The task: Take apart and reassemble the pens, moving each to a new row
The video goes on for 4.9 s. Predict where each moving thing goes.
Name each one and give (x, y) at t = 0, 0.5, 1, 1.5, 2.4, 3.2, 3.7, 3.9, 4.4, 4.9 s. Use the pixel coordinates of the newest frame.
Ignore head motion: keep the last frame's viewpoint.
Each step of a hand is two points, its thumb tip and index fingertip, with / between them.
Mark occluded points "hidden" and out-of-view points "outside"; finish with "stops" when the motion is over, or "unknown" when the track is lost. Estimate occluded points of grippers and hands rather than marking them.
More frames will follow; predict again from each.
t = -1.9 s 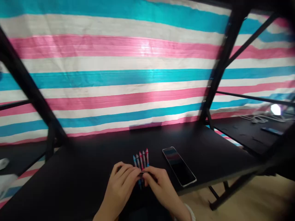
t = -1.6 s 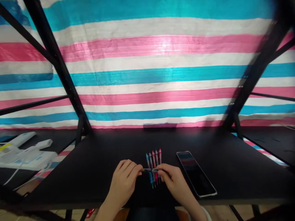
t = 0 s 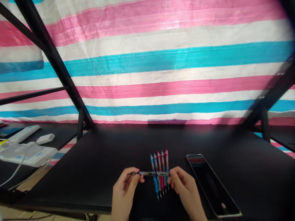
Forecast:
gray grip pen: (150, 174) (150, 173) (151, 174) (147, 172) (151, 176) (153, 176) (152, 175) (152, 177) (152, 180) (146, 178)
left hand: (138, 174)/(138, 172) (137, 173)/(137, 172) (136, 173)/(136, 173) (131, 170)/(131, 171) (139, 173)/(139, 175) (142, 174)/(141, 175) (141, 173)/(140, 173) (140, 173)/(140, 174) (139, 177)/(140, 178) (137, 162)/(130, 152)
right hand: (169, 169)/(168, 179) (169, 171)/(167, 176) (175, 172)/(173, 171) (186, 172)/(185, 173) (169, 179)/(170, 179) (170, 178)/(166, 174) (168, 178)/(167, 176) (170, 177)/(173, 195) (171, 175)/(178, 195) (171, 177)/(166, 190)

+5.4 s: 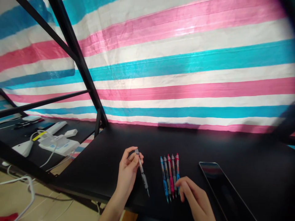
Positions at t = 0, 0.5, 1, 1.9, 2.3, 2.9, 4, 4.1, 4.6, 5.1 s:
gray grip pen: (142, 172) (138, 167) (136, 167) (130, 168) (129, 168) stops
left hand: (140, 154)/(136, 149) (138, 150)/(134, 145) (136, 149)/(134, 145) (136, 156)/(134, 150) (134, 154)/(132, 149) (159, 177)/(163, 178) (158, 173)/(155, 172) (158, 172)/(156, 172) (155, 172)/(152, 170) (154, 172)/(152, 170)
right hand: (182, 180)/(180, 196) (180, 181)/(182, 200) (180, 182)/(180, 200) (179, 183)/(178, 197) (180, 182)/(177, 194) (187, 178)/(182, 186) (179, 179)/(177, 191) (177, 181)/(175, 186) (180, 179)/(178, 188) (180, 176)/(180, 193)

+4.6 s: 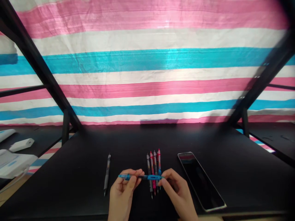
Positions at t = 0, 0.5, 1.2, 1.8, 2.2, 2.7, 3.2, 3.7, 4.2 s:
left hand: (136, 175)/(134, 173) (135, 176)/(133, 173) (133, 176)/(133, 174) (128, 172)/(126, 170) (129, 172)/(127, 171) (135, 173)/(134, 173) (139, 174)/(137, 175) stops
right hand: (161, 177)/(160, 185) (161, 174)/(161, 190) (160, 176)/(158, 184) (174, 178)/(176, 177) (174, 181)/(177, 178) (165, 182)/(166, 181) (161, 181)/(160, 180) (157, 184)/(157, 175) (158, 182)/(159, 187)

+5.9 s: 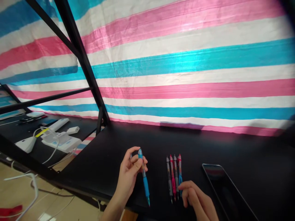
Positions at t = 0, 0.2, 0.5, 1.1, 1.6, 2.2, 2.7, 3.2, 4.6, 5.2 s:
blue pen with blue top: (144, 177) (142, 172) (136, 161) (136, 164) stops
gray grip pen: (170, 180) (170, 180) (170, 180) (170, 180) (170, 180) (169, 178) (164, 175) (166, 177) stops
left hand: (143, 158)/(139, 150) (140, 155)/(136, 148) (137, 148)/(132, 140) (139, 148)/(136, 142) (138, 154)/(139, 148) (164, 182)/(176, 180) (159, 172)/(169, 175) (164, 174)/(160, 159) (161, 171)/(158, 168) (160, 172)/(157, 168)

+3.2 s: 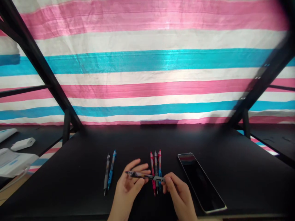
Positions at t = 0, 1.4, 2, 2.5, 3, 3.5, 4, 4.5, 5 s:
gray grip pen: (147, 176) (146, 175) (146, 176) (145, 175) (146, 176) (138, 173) (140, 175) (147, 176) (147, 179)
left hand: (142, 175)/(138, 161) (138, 173)/(137, 170) (138, 174)/(136, 170) (137, 174)/(135, 170) (138, 174)/(135, 172) (127, 173)/(124, 173) (128, 173)/(125, 172) (132, 174)/(129, 172) (138, 176)/(137, 175)
right hand: (167, 175)/(166, 193) (162, 178)/(161, 181) (164, 175)/(164, 187) (164, 175)/(161, 178) (164, 179)/(165, 181) (173, 178)/(172, 180) (178, 178)/(178, 178) (170, 180)/(170, 181) (166, 178)/(166, 195)

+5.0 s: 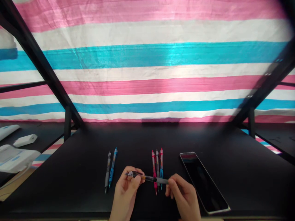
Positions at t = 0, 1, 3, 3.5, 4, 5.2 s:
gray grip pen: (148, 178) (146, 177) (116, 166) (117, 165) (116, 169) (116, 168)
pink grip pen: (154, 172) (154, 172) (154, 172) (154, 172) (154, 172) (147, 175)
left hand: (140, 175)/(138, 174) (136, 172)/(134, 171) (120, 149)/(117, 140) (120, 148)/(118, 142) (121, 155)/(123, 148) (144, 177)/(156, 180)
right hand: (168, 177)/(167, 194) (163, 180)/(162, 179) unknown

